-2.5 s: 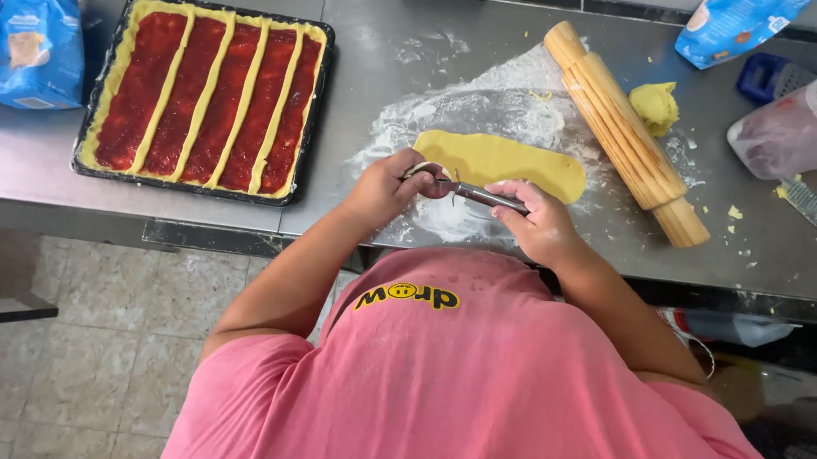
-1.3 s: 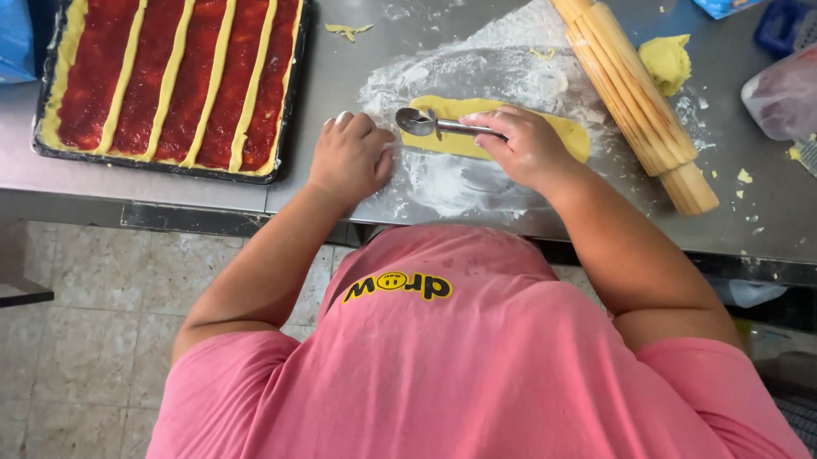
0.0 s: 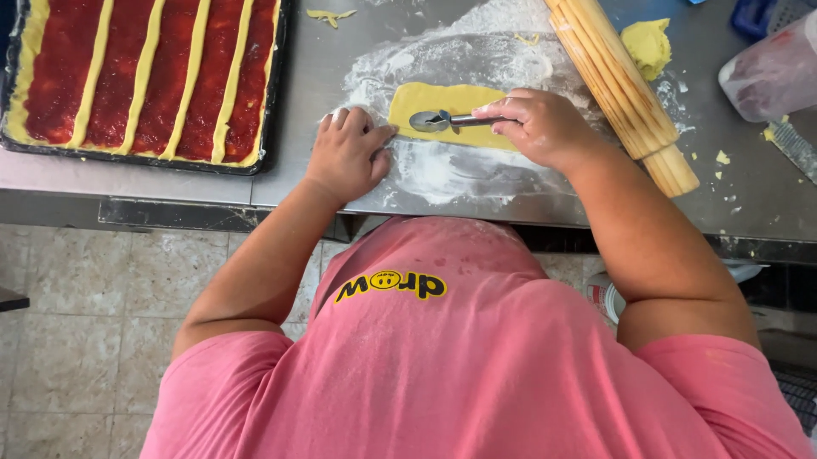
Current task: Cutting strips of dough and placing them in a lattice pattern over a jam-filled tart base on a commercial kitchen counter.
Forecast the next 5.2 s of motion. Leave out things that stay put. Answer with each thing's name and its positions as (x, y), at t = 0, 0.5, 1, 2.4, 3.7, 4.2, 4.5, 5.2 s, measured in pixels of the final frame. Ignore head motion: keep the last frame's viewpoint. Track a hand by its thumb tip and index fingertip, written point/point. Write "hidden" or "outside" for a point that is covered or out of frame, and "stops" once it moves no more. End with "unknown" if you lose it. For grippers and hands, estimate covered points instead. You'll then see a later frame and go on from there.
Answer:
metal wheel dough cutter: (465, 121) (505, 126) (562, 138) (417, 111) (562, 128) (634, 137) (490, 91) (422, 103)
left hand: (386, 154)/(387, 136) (394, 154)/(403, 127) (399, 158)/(404, 126) (402, 159)/(389, 126) (401, 158)/(400, 122) (400, 160)/(398, 119) (403, 159)/(391, 119) (405, 162)/(390, 118)
right hand: (496, 129)/(484, 118) (537, 130)/(519, 120) (600, 143)/(578, 132) (450, 119)/(440, 106) (602, 132)/(580, 123) (677, 146)/(656, 133) (522, 113)/(518, 88) (449, 112)/(438, 99)

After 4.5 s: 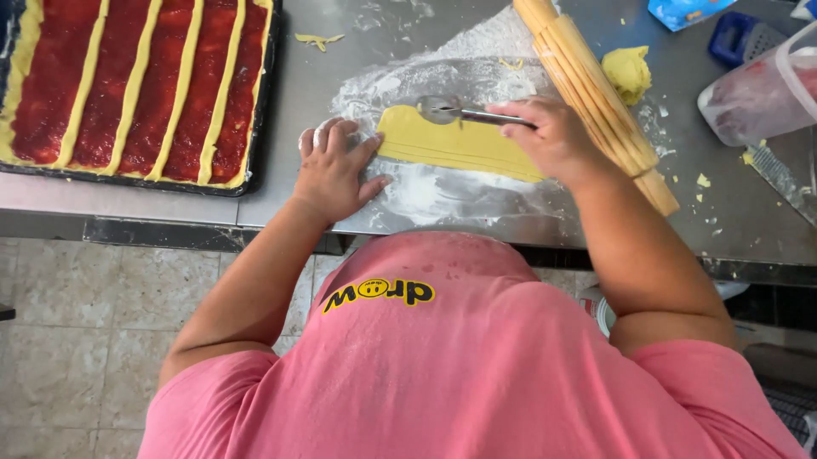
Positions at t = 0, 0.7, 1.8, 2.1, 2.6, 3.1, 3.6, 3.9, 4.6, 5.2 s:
metal wheel dough cutter: (474, 115) (407, 124) (538, 143) (571, 150) (625, 155) (428, 107) (407, 116) (436, 116) (507, 126) (563, 137)
right hand: (505, 136)/(500, 112) (434, 134)/(423, 121) (571, 151)/(560, 137) (607, 156)/(586, 147) (661, 164)/(645, 150) (460, 118)/(449, 101) (439, 123)/(427, 109) (469, 124)/(455, 111) (537, 134)/(529, 123) (598, 142)/(579, 132)

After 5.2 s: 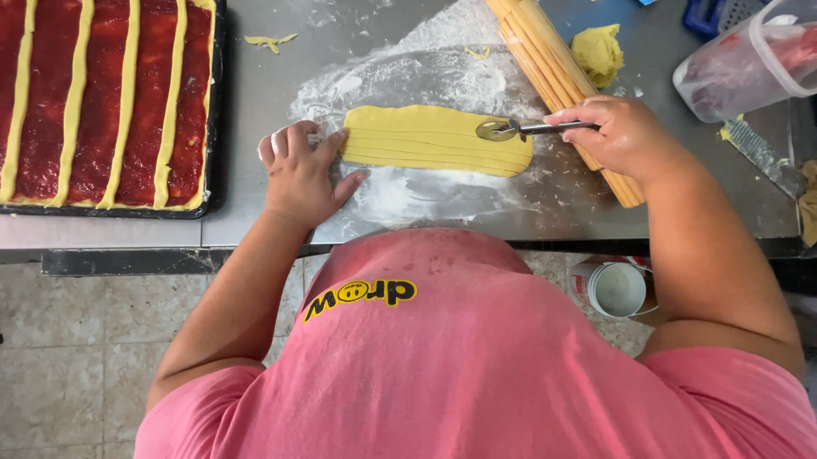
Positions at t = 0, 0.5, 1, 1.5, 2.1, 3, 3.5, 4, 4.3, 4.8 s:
metal wheel dough cutter: (534, 129) (592, 141) (455, 99) (371, 114) (432, 112) (517, 119) (569, 130) (500, 93) (394, 98) (377, 104)
left hand: (362, 177)/(342, 136) (364, 176)/(341, 133) (368, 175)/(344, 128) (369, 174)/(345, 130) (369, 172)/(344, 128) (370, 169)/(344, 126) (371, 169)/(344, 124) (372, 164)/(350, 118) stops
right hand: (569, 133)/(550, 122) (627, 144)/(608, 137) (488, 109)/(474, 90) (405, 121)/(391, 107) (462, 116)/(449, 104) (554, 122)/(532, 113) (609, 135)/(586, 124) (537, 102)/(524, 84) (428, 104)/(409, 88) (408, 104)/(388, 91)

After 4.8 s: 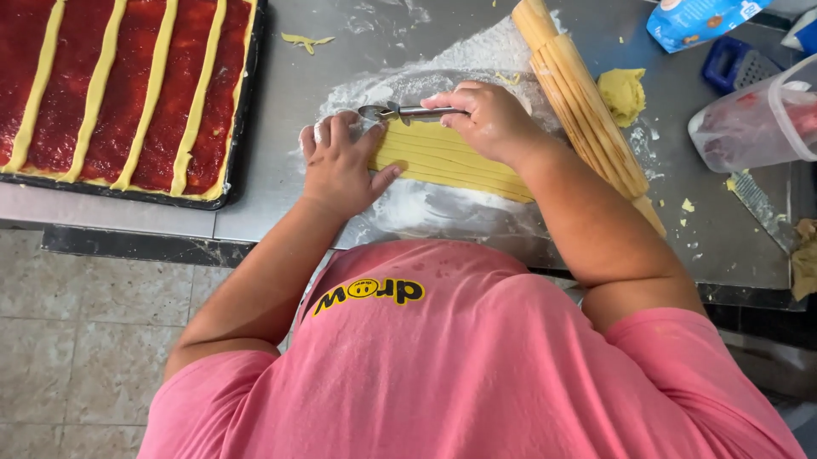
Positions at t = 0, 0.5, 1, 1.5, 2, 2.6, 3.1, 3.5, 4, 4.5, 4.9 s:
metal wheel dough cutter: (412, 113) (463, 116) (505, 125) (555, 137) (606, 159) (609, 204) (609, 195) stops
wooden rolling pin: (590, 117) (590, 117) (590, 117) (590, 117) (590, 117) (611, 118) (606, 117) (594, 109) stops
left hand: (402, 167)/(380, 125) (401, 166)/(379, 124) (401, 166)/(380, 123) (404, 164)/(381, 122) (403, 163)/(378, 122) (375, 136)/(366, 115) (372, 167)/(360, 174) (382, 166)/(370, 176) (385, 173)/(374, 169) (393, 182)/(378, 169) (390, 179)/(384, 175)
right hand: (444, 117)/(426, 102) (498, 120)/(476, 106) (540, 129)/(522, 118) (590, 143)/(572, 134) (644, 168)/(624, 156) (634, 232)/(621, 210) (613, 224)/(626, 202) (616, 231)/(632, 214) (577, 232)/(586, 220) (557, 230)/(568, 219) (522, 224)/(525, 212)

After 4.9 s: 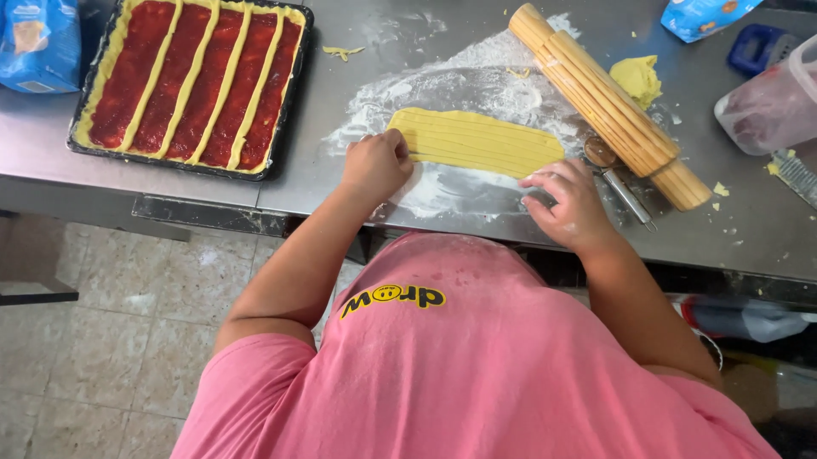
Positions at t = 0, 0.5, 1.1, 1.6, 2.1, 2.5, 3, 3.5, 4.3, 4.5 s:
long yellow dough strip: (465, 166) (444, 164) (477, 159) (385, 140) (259, 129) (244, 139) (231, 141) (240, 141) (232, 140) (233, 139)
left hand: (405, 162)/(400, 160) (428, 166)/(426, 147) (435, 176)/(438, 163) (351, 176)/(351, 163) (210, 161)/(213, 150) (191, 155)/(194, 150) (183, 157)/(186, 154) (184, 158)/(186, 152) (171, 164)/(173, 158) (175, 163)/(175, 157)
right hand: (522, 196)/(525, 184) (451, 173)/(448, 162) (484, 164)/(479, 162) (390, 144)/(390, 146) (255, 128)/(259, 130) (239, 137)/(251, 136) (226, 137)/(236, 133) (262, 119)/(255, 115) (272, 130)/(274, 123) (272, 128)/(275, 121)

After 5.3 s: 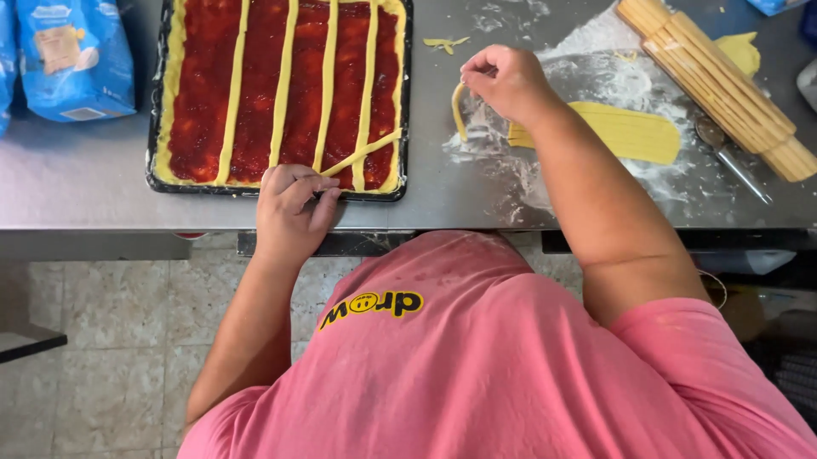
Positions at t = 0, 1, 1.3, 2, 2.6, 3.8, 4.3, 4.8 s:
long yellow dough strip: (610, 154) (610, 154) (598, 151) (585, 145) (606, 152) (616, 164) (526, 143) (363, 154)
left hand: (334, 186)/(334, 183) (507, 150)/(500, 145) (516, 148)/(510, 139) (639, 168)/(641, 138) (648, 163)/(648, 146) (558, 159)/(556, 151) (471, 131)/(482, 132) (312, 156)/(324, 159)
right hand: (467, 76)/(465, 76) (676, 171)/(678, 161) (666, 166)/(671, 158) (675, 146)/(677, 140) (664, 168)/(652, 160) (670, 163)/(655, 174) (586, 114)/(572, 127) (396, 121)/(401, 126)

